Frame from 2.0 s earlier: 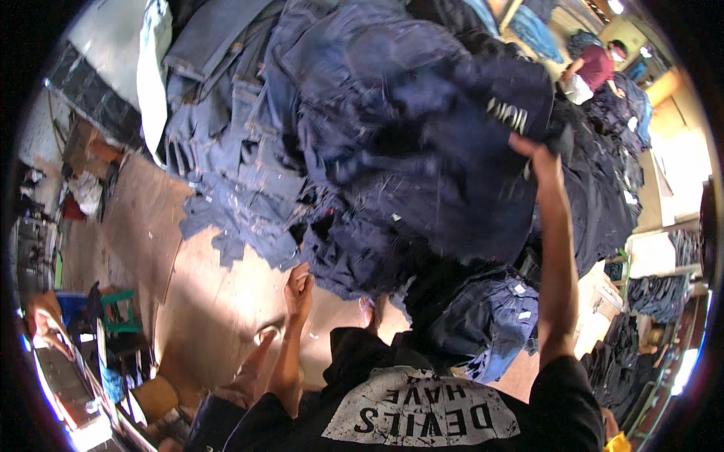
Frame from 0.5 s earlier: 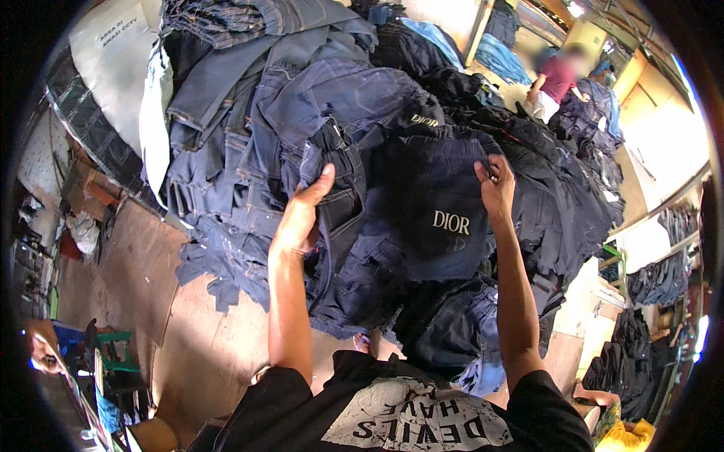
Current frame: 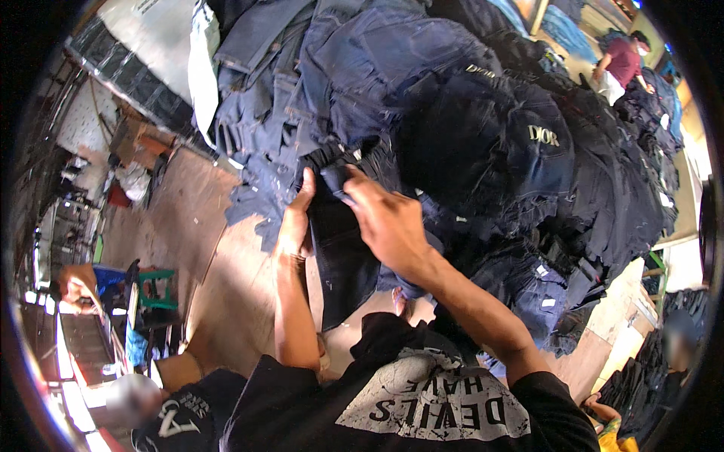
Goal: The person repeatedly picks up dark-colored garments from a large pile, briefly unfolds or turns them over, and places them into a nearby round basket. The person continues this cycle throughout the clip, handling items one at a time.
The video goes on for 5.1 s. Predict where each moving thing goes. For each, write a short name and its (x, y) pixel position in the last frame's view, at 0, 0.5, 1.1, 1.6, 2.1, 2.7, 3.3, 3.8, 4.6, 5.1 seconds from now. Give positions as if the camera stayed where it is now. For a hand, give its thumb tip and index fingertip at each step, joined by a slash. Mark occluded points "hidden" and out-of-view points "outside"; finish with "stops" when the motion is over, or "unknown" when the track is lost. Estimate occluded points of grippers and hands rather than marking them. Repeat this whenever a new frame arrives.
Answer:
dark blue denim shorts: (348, 237) (398, 287) (480, 330) (499, 299) (501, 306) (501, 306) (501, 306) hidden hidden hidden
dark blue denim shorts: (481, 147) (481, 147) (481, 147) (481, 147) (481, 147) (490, 140) (467, 222) (495, 314) (493, 304) (498, 302)
left hand: (305, 171)/(329, 172) (309, 279)/(341, 261) (483, 405)/(505, 335) (507, 263)/(498, 232) (495, 289)/(508, 267) (451, 202)/(449, 182) (459, 241)/(482, 190) (489, 281)/(490, 254) (516, 287)/(526, 286) (508, 279)/(512, 269)
right hand: (362, 196)/(360, 178) (368, 324)/(360, 300) (525, 330)/(535, 281) (555, 304)/(567, 299) (514, 277)/(529, 256) (546, 114)/(557, 110) (537, 243)/(555, 216) (567, 319)/(570, 312) (529, 301)/(529, 284) (549, 323)/(555, 309)

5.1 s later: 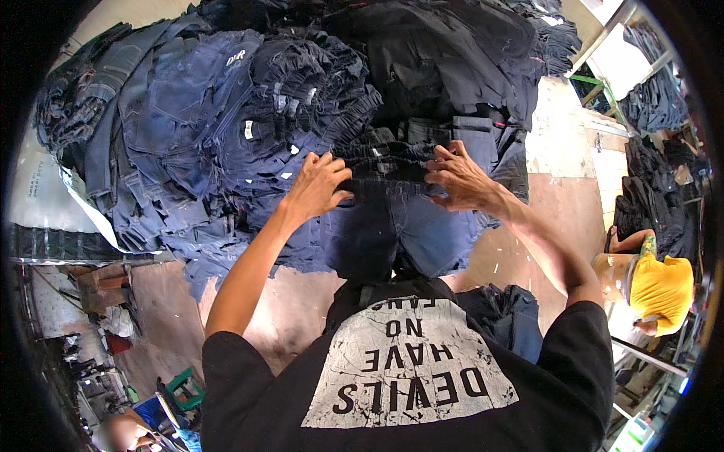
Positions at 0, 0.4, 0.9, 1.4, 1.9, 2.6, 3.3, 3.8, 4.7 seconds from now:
dark blue denim shorts: (190, 90) (190, 90) (190, 90) (190, 90) (190, 90) (214, 103) (212, 117) (226, 123) (229, 228)
left hand: (347, 194)/(345, 182) (351, 176)/(340, 163) (348, 173)/(328, 152) (391, 177)/(388, 150) (300, 255)/(291, 244) (279, 301)/(275, 297) (227, 234)/(221, 225) (257, 255)/(254, 244) (179, 256)/(191, 217)
right hand: (435, 202)/(432, 184) (429, 173)/(435, 158) (421, 172)/(423, 146) (391, 164)/(391, 140) (257, 60)/(272, 51) (242, 51)/(263, 39) (263, 67)/(269, 58) (274, 67)/(309, 51) (288, 194)/(285, 148)

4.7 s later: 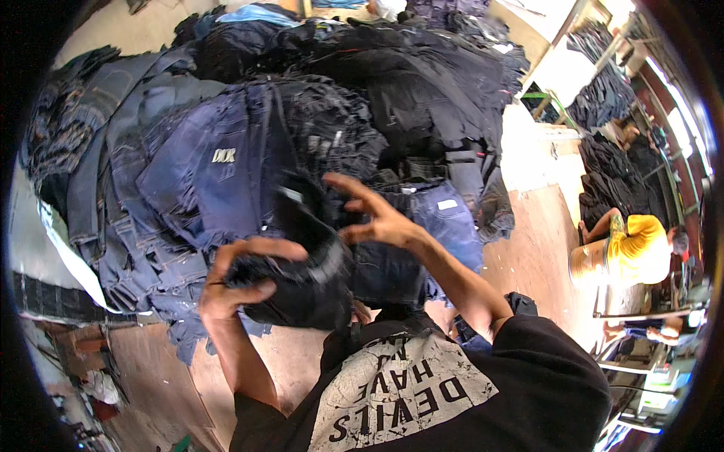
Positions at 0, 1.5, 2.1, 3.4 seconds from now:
dark blue denim shorts: (296, 269) (413, 251) stops
dark blue denim shorts: (224, 164) (224, 164) (209, 181) (208, 304)
left hand: (269, 299)/(289, 250) (401, 234)/(398, 215) (247, 255)/(238, 245) (180, 354)/(145, 299)
right hand: (343, 231)/(334, 186) (403, 193)/(403, 171) (236, 115)/(242, 102) (276, 257)/(259, 207)

